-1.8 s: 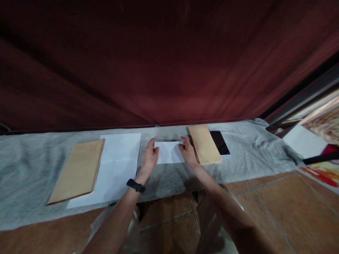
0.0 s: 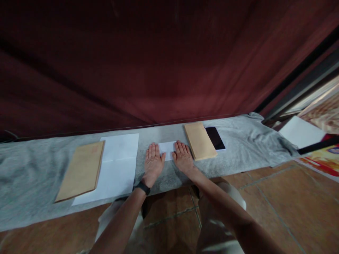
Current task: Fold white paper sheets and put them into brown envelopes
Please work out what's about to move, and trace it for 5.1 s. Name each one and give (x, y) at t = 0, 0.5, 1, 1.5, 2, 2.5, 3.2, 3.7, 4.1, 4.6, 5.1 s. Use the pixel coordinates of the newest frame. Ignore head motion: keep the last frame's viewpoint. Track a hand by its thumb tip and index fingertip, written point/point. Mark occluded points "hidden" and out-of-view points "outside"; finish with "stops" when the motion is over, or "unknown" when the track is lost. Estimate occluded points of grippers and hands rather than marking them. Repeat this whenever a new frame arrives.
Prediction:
left hand: (164, 154)/(157, 145) (164, 154)/(157, 145) (179, 151)/(177, 144) (174, 164)/(175, 155) (161, 153)/(163, 145) (160, 143)/(160, 142) (159, 167)/(166, 161) (161, 167)/(166, 158) (174, 157)/(173, 149) (165, 162)/(160, 151) (163, 162)/(160, 152)
right hand: (174, 153)/(175, 144) (174, 169)/(174, 158) (173, 173)/(174, 161) (180, 169)/(174, 163) (179, 161)/(177, 163) (180, 154)/(175, 153) (172, 163)/(167, 157) (172, 164)/(168, 157) (177, 160)/(174, 153) (170, 160)/(169, 151) (166, 160)/(169, 150)

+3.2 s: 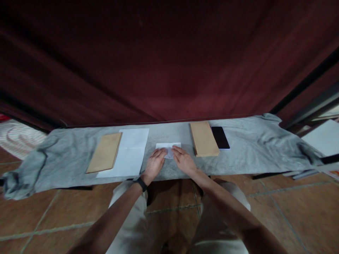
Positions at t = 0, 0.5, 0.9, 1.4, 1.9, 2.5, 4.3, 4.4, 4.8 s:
folded white paper: (168, 150) (169, 149) (168, 150) (170, 149) (169, 148) (169, 151) (168, 151) (168, 150) (173, 140)
left hand: (162, 158)/(169, 154) (164, 158)/(170, 151) (177, 151)/(177, 144) (168, 154)/(165, 145) (167, 154)/(165, 145) (163, 155)/(158, 148) unknown
right hand: (174, 155)/(170, 150) (174, 157)/(172, 151) (179, 154)/(177, 148) (173, 153)/(173, 145) (170, 153)/(174, 144) (176, 152)/(179, 143) (176, 151)/(176, 144) (174, 151)/(174, 144) (174, 146)/(170, 145)

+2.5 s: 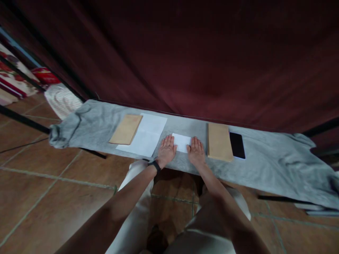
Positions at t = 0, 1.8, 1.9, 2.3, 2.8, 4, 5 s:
folded white paper: (182, 143) (181, 143) (181, 143) (190, 134) (185, 144) stops
brown envelope: (126, 129) (126, 129) (126, 129) (126, 129) (126, 129) (119, 126) (148, 138)
right hand: (188, 147)/(193, 139) (189, 145)/(189, 138) (187, 145)/(188, 138) (189, 139)/(185, 138) (184, 150)/(177, 155) (184, 153)/(185, 144) (185, 152)/(185, 144)

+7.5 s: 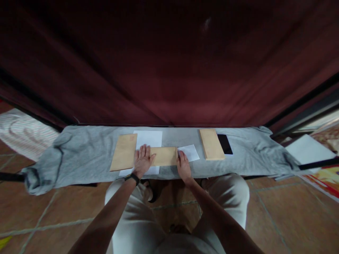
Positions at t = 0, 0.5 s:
left hand: (154, 155)/(149, 146) (169, 168)/(169, 149)

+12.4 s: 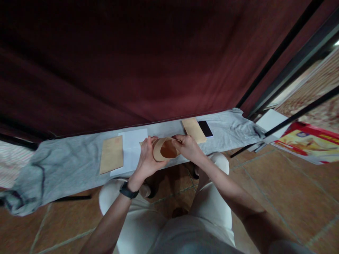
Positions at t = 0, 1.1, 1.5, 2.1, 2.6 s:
brown envelope: (164, 148) (143, 142) (142, 142) stops
left hand: (168, 159)/(150, 135) (150, 149)/(150, 132) (149, 149)/(149, 132) (150, 149)/(148, 132) (170, 157)/(169, 147)
right hand: (173, 142)/(169, 145) (168, 147)/(167, 139) (170, 149)/(168, 142) (171, 148)/(169, 141) (179, 142)/(178, 135)

